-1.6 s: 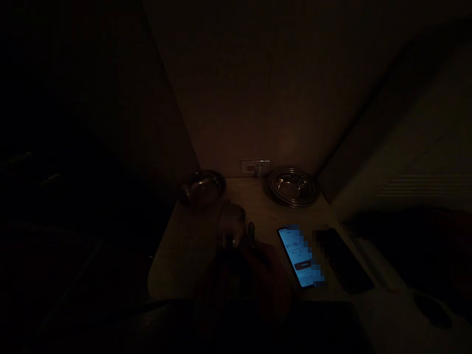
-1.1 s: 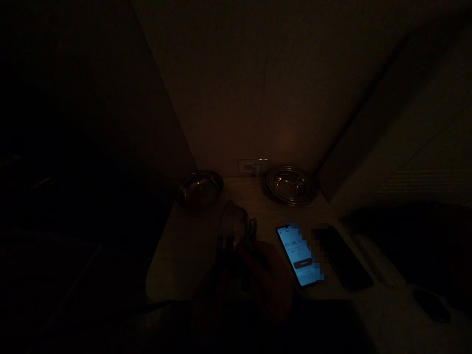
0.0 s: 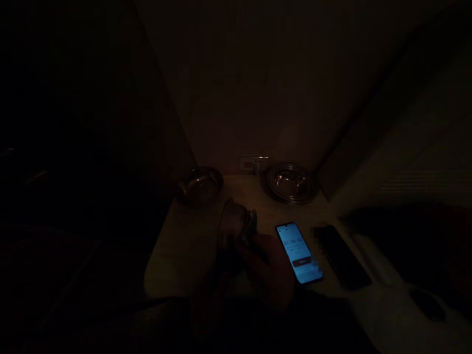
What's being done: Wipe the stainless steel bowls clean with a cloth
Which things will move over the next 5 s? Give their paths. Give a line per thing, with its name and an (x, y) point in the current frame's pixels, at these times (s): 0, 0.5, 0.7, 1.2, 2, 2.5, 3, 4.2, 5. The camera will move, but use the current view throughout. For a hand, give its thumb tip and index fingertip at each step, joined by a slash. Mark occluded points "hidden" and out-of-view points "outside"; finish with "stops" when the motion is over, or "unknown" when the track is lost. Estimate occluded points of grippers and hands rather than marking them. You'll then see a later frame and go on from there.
small stainless steel bowl: (232, 227) (234, 227) (235, 224) (231, 229) (243, 226) (240, 225) (247, 221) (249, 225) (243, 222)
blue-green wiping cloth: (249, 228) (249, 218) (251, 220) (248, 229) (260, 233) (254, 222) (260, 218) (257, 245) (245, 248)
left hand: (239, 265)/(242, 248) (235, 267)/(239, 253) (231, 266)/(233, 251) (226, 262)/(228, 253) (236, 264)/(238, 252) (241, 261)/(241, 248) (247, 264)/(249, 251) (244, 262)/(242, 253) (239, 262)/(241, 249)
right hand: (248, 245)/(238, 232) (251, 243)/(240, 229) (249, 245)/(238, 235) (251, 249)/(238, 233) (268, 256)/(257, 240) (254, 250)/(242, 239) (256, 248)/(243, 237) (262, 251)/(257, 234) (251, 256)/(239, 241)

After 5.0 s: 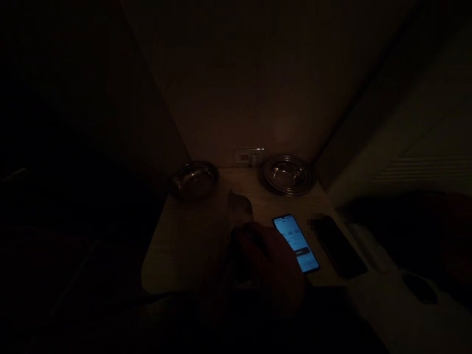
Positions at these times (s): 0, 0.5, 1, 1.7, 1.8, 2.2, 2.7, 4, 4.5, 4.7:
blue-green wiping cloth: (242, 242) (245, 247) (241, 244) (244, 248) (245, 247) (249, 252) (248, 241) (244, 250) (247, 242) (246, 252)
left hand: (237, 256)/(239, 243) (238, 259)/(241, 248) (238, 256)/(239, 245) (237, 255)/(239, 245) (234, 255)/(235, 244) (228, 258)/(228, 243) (240, 256)/(240, 240) stops
right hand: (248, 249)/(235, 235) (249, 244)/(237, 231) (247, 242)/(236, 229) (249, 243)/(238, 228) (250, 248)/(238, 234) (255, 255)/(242, 244) (255, 247)/(245, 232) (254, 247)/(242, 232) stops

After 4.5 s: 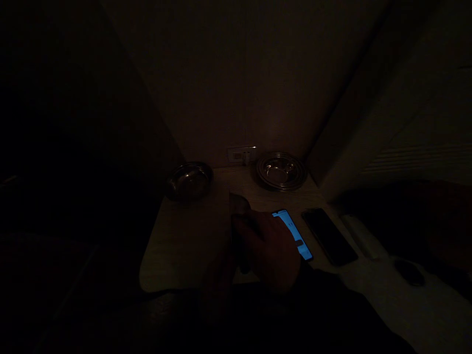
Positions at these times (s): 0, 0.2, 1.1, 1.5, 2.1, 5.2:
small stainless steel bowl: (238, 207) (239, 219) (236, 221) (226, 224) (222, 223) (233, 220)
blue-green wiping cloth: (239, 238) (238, 247) (239, 252) (239, 244) (237, 246) (234, 249)
left hand: (234, 253)/(235, 240) (232, 254)/(233, 239) (225, 258)/(229, 246) (223, 256)/(226, 244) (220, 257)/(223, 244) (227, 253)/(229, 244)
right hand: (242, 241)/(232, 228) (242, 241)/(232, 231) (239, 256)/(229, 247) (241, 255)/(232, 247) (241, 246)/(227, 238) (239, 245)/(227, 235)

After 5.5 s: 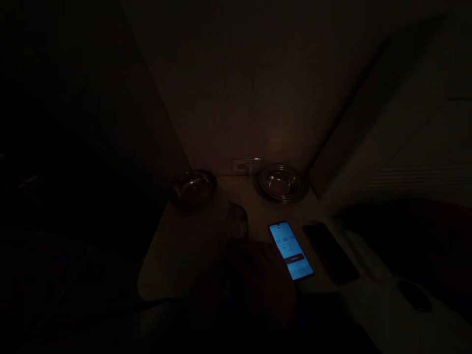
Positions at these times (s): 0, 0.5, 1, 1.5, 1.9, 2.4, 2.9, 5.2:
small stainless steel bowl: (237, 226) (234, 213) (235, 223) (233, 223) (234, 213) (229, 223) (228, 226) (214, 228)
blue-green wiping cloth: (235, 256) (234, 246) (234, 252) (232, 255) (238, 247) (237, 246) (236, 253) (227, 245)
left hand: (229, 259)/(231, 251) (226, 259)/(228, 250) (225, 260)/(227, 250) (224, 258)/(227, 248) (225, 260)/(226, 250) (219, 260)/(221, 251) (216, 257)/(219, 248) (201, 251)/(207, 246)

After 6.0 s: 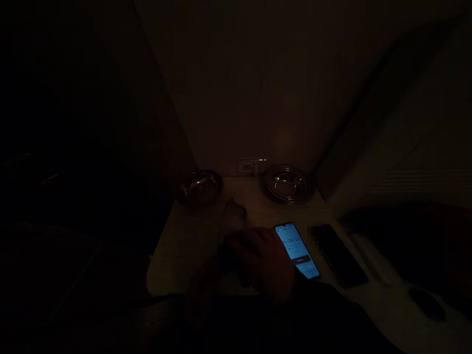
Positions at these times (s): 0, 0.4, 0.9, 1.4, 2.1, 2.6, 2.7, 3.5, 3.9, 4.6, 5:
small stainless steel bowl: (232, 222) (233, 220) (237, 221) (232, 213) (231, 226) (227, 230) (227, 230) (230, 218) (227, 218) (225, 218) (230, 221)
blue-green wiping cloth: (232, 249) (240, 236) (234, 254) (232, 238) (233, 253) (245, 246) (248, 246) (234, 245) (230, 246) (225, 248) (230, 251)
left hand: (215, 255)/(219, 247) (221, 258)/(224, 249) (225, 260)/(228, 251) (226, 262)/(228, 252) (225, 258)/(228, 249) (220, 257)/(222, 245) (220, 258)/(222, 244) (226, 263)/(226, 249) stops
right hand: (238, 241)/(227, 230) (240, 239)/(231, 226) (236, 239)/(228, 226) (234, 238)/(228, 226) (237, 255)/(227, 241) (239, 264)/(231, 254) (241, 266)/(229, 256) (239, 243)/(231, 230) (236, 244)/(227, 232) (224, 247)/(217, 234) (233, 244)/(226, 230)

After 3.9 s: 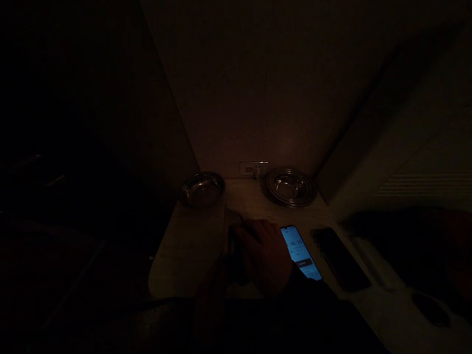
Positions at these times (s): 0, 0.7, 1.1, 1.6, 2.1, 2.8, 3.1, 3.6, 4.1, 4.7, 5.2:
small stainless steel bowl: (232, 219) (230, 219) (235, 222) (229, 231) (217, 231) (218, 231) (218, 231) stops
blue-green wiping cloth: (236, 248) (231, 249) (235, 253) (232, 256) (229, 242) (232, 249) (233, 249) (234, 261) (233, 257) (236, 257) (235, 253)
left hand: (228, 264)/(229, 251) (225, 265)/(227, 253) (228, 267)/(230, 252) (218, 267)/(222, 253) (207, 261)/(213, 247) unknown
right hand: (242, 246)/(232, 234) (230, 249)/(223, 235) (239, 246)/(231, 232) (234, 253)/(225, 241) (235, 243)/(225, 229) (235, 254)/(225, 239) (237, 250)/(227, 237) (239, 254)/(228, 240) (240, 253)/(230, 240) (242, 254)/(232, 241) (243, 249)/(233, 237)

